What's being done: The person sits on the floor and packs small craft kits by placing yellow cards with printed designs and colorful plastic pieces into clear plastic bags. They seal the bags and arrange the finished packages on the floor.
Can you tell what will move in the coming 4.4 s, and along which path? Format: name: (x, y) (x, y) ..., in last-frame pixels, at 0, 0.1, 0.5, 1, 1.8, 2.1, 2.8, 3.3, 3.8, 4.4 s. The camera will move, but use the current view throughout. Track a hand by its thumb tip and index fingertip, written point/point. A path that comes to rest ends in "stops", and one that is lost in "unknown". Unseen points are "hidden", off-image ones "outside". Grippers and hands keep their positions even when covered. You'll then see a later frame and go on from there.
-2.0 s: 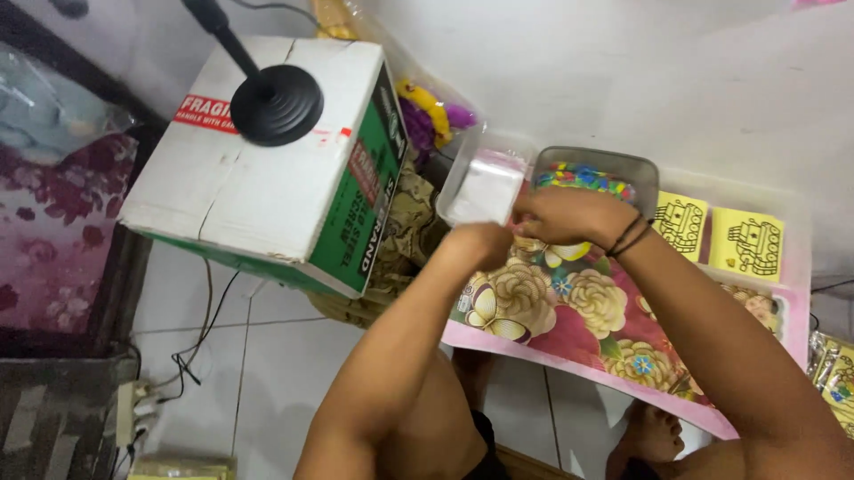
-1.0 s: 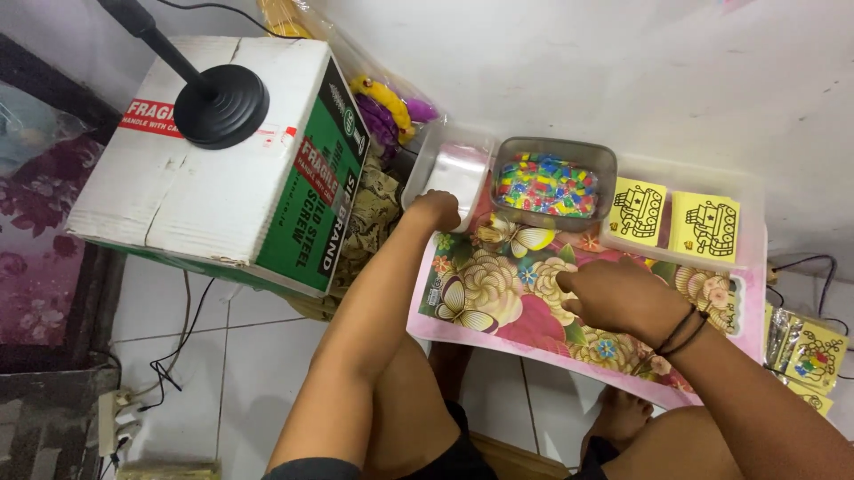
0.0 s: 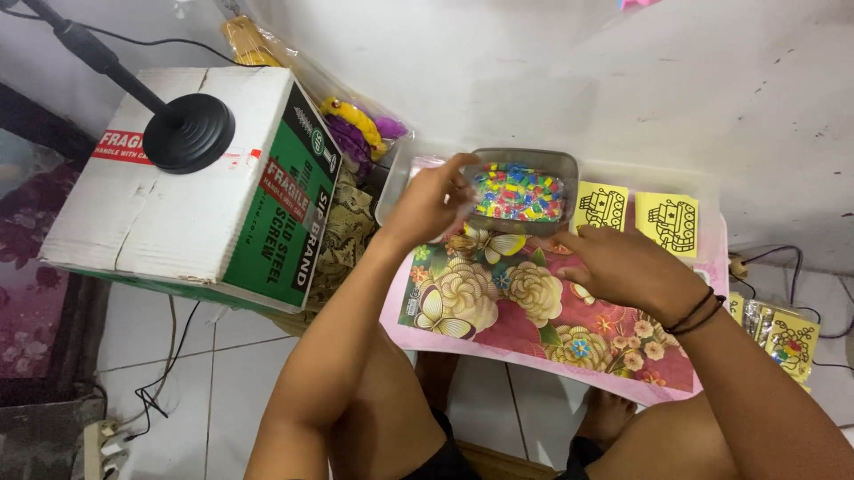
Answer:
clear plastic bag: (458, 207) (490, 220) (534, 224) (543, 224) (551, 230) (538, 231) (535, 228) (536, 229) (536, 230) (542, 224)
yellow card with tank drawing: (600, 209) (600, 209) (600, 209) (600, 209) (600, 209) (600, 209) (604, 204) (610, 194) (625, 182) (630, 190)
left hand: (466, 201)/(482, 163) (487, 217)/(513, 173) (518, 198)/(529, 160) (514, 204)/(520, 174) (536, 250)/(531, 238) (524, 245)/(521, 235) (515, 238)/(512, 231) (515, 241)/(512, 234) (514, 240)/(512, 234) (523, 243)/(521, 236)
right hand: (561, 275)/(560, 244) (559, 268)/(559, 216) (569, 256)/(572, 249) (579, 242)/(570, 201) (604, 207)/(587, 196) (618, 233)/(615, 231) (613, 229)/(615, 220) (632, 215)/(641, 209) (631, 206)/(668, 135) (636, 205)/(652, 187)

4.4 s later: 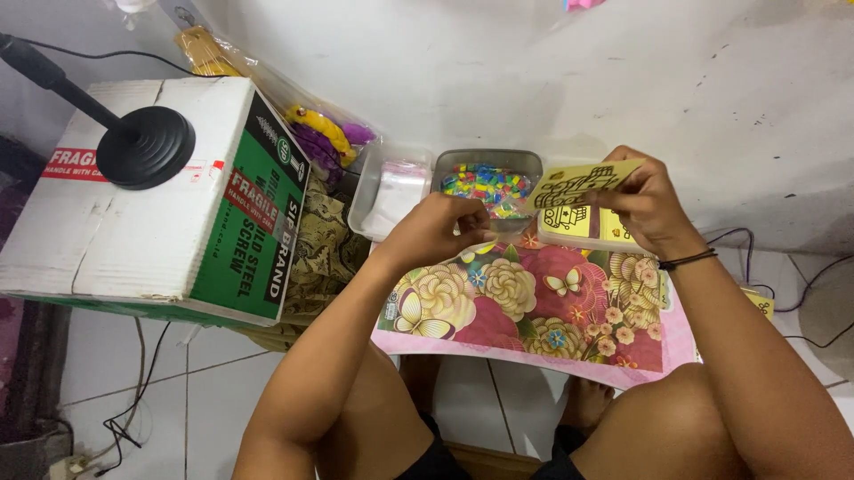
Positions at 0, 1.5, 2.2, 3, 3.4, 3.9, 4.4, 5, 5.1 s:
clear plastic bag: (503, 220) (496, 196) (497, 212) (521, 196) (533, 180) (531, 192) (509, 218) (498, 217) (502, 217)
yellow card with tank drawing: (583, 183) (566, 170) (525, 195) (529, 179) (554, 170) (559, 184) (522, 207) (490, 213) (491, 214)
left hand: (486, 238)/(484, 232) (479, 217)/(472, 210) (484, 233)/(498, 203) (528, 249)/(528, 192) (529, 247)/(527, 174) (531, 231)/(529, 182) (516, 222)/(498, 187) (503, 223)/(477, 211) (502, 225)/(476, 213)
right hand: (591, 197)/(604, 179) (606, 156)/(589, 165) (608, 160)/(555, 175) (577, 181)/(577, 165) (577, 173)/(585, 155) (575, 181)/(580, 167) (560, 208)/(563, 189) (535, 220)/(534, 195) (536, 218)/(539, 169)

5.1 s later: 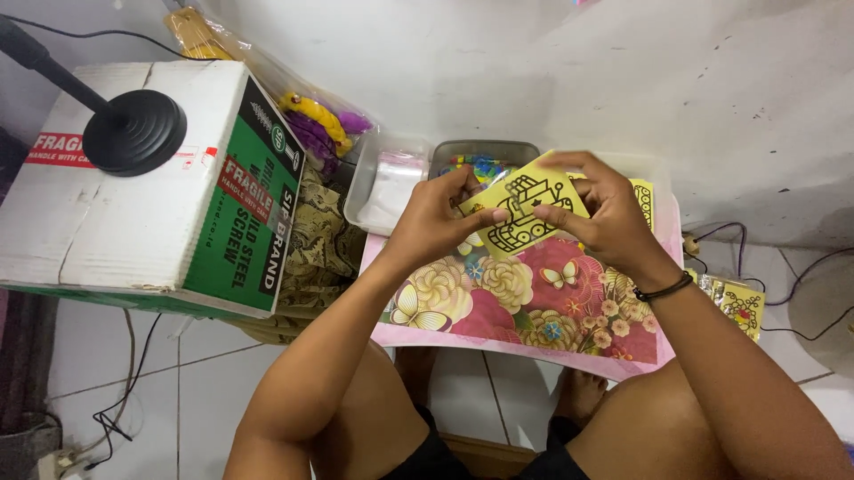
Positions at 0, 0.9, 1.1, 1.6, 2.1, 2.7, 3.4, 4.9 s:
clear plastic bag: (504, 211) (508, 199) (507, 203) (505, 208) (504, 214) (512, 234) (517, 224) (532, 258)
yellow card with tank drawing: (523, 204) (509, 201) (506, 205) (500, 220) (495, 228) (511, 252) (518, 240) (538, 276)
left hand: (504, 219)/(477, 206) (485, 222)/(487, 201) (487, 222)/(486, 198) (492, 219)/(489, 195) (497, 222)/(497, 190) (494, 221)/(499, 181) (483, 199)/(493, 162) (513, 237)/(498, 225)
right hand: (539, 212)/(542, 162) (561, 183)/(550, 170) (545, 193)/(542, 177) (534, 206)/(534, 193) (529, 224)/(523, 198) (537, 224)/(528, 207) (547, 213)/(539, 195) (543, 220)/(538, 210)

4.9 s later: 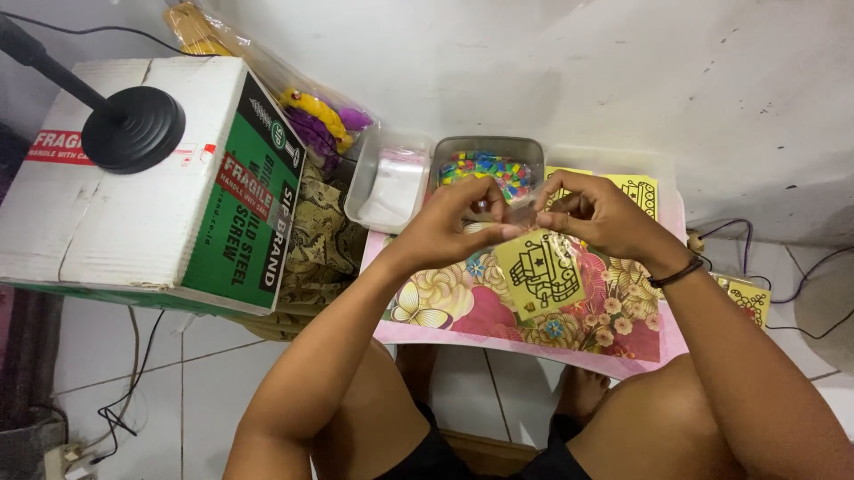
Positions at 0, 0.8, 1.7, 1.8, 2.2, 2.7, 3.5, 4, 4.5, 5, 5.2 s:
clear plastic bag: (532, 256) (526, 213) (532, 204) (532, 204) (532, 206) (531, 207) (523, 217) (521, 221) (522, 225) stops
yellow card with tank drawing: (539, 273) (539, 231) (550, 221) (550, 220) (549, 223) (548, 226) (543, 231) (539, 237) (536, 239) stops
left hand: (513, 234)/(498, 222) (498, 201)/(477, 192) (431, 217)/(428, 211) (430, 219)/(427, 209) (431, 218)/(427, 208) (431, 213)/(429, 208) (446, 176)/(442, 176) (463, 182)/(459, 191) (486, 200)/(484, 192) (508, 214)/(495, 211) (506, 211)/(497, 209)
right hand: (543, 217)/(539, 207) (546, 210)/(534, 200) (555, 195)/(546, 190) (555, 195)/(546, 190) (553, 197)/(542, 192) (551, 198)/(542, 197) (544, 207)/(532, 203) (539, 210)/(529, 209) (541, 212)/(528, 210) (535, 216)/(524, 214) (535, 215)/(524, 213)

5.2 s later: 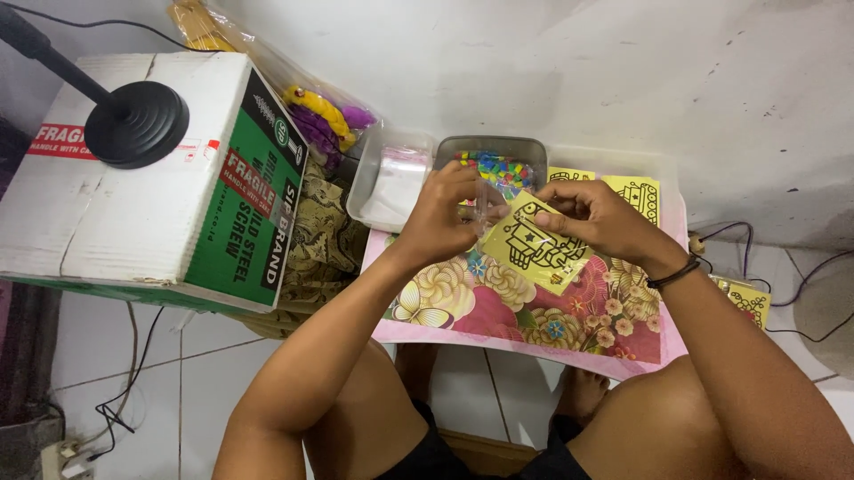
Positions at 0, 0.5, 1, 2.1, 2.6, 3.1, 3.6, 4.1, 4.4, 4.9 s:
clear plastic bag: (523, 229) (520, 231) (525, 228) (537, 183) (540, 175) (540, 178) (558, 169) (562, 174) (560, 178) (560, 183)
yellow card with tank drawing: (536, 243) (532, 246) (538, 241) (538, 201) (533, 198) (532, 200) (554, 190) (558, 194) stops
left hand: (510, 211)/(500, 210) (507, 201)/(500, 201) (509, 208)/(493, 212) (475, 170)/(489, 169) (508, 218)/(494, 214) (506, 220)/(494, 211) (472, 181)/(480, 176) (473, 193)/(457, 192) (476, 195)/(457, 195) (450, 176)/(457, 167)
right hand: (538, 216)/(527, 213) (535, 227)/(522, 215) (539, 223)/(528, 212) (554, 188)/(567, 179) (556, 184)/(551, 169) (557, 194)/(562, 191) (584, 173)/(579, 175) (590, 175)/(583, 179) (588, 179)/(578, 182) (589, 184)/(580, 185)

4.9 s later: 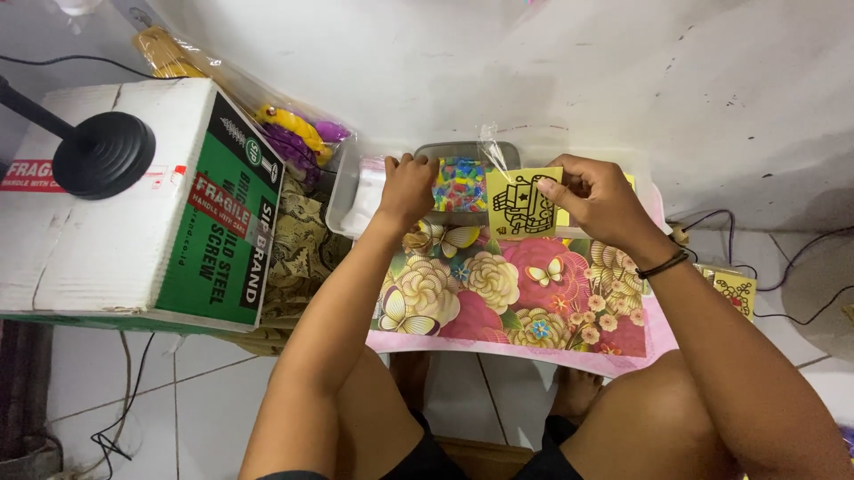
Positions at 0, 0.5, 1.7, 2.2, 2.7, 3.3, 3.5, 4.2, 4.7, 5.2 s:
clear plastic bag: (523, 185) (520, 187) (488, 237) (492, 237) (491, 239) (497, 233) (498, 228) (499, 225) stops
yellow card with tank drawing: (523, 203) (522, 206) (503, 256) (509, 255) (511, 253) (512, 248) (516, 243) (518, 241) (518, 243) (515, 235)
handful of colorful plastic pieces: hidden hidden hidden (455, 217) (465, 242) (478, 242) (477, 242) (491, 249) (492, 253) (491, 245)
left hand: (424, 183)/(430, 174) (421, 175)/(427, 168) (419, 181)/(418, 181) (432, 208)/(436, 206) (462, 236)/(457, 218) (452, 206)/(456, 204) (442, 190)/(460, 211) (466, 239)/(460, 209) (456, 224)/(467, 208) (458, 225)/(464, 205)
right hand: (551, 184)/(542, 186) (548, 187)/(540, 188) (502, 230)/(523, 243) (506, 227)/(524, 241) (508, 224)/(518, 236) (507, 215)/(535, 229) (515, 209)/(529, 226) (511, 209)/(537, 226) (512, 210)/(534, 227) (513, 202)/(534, 222)

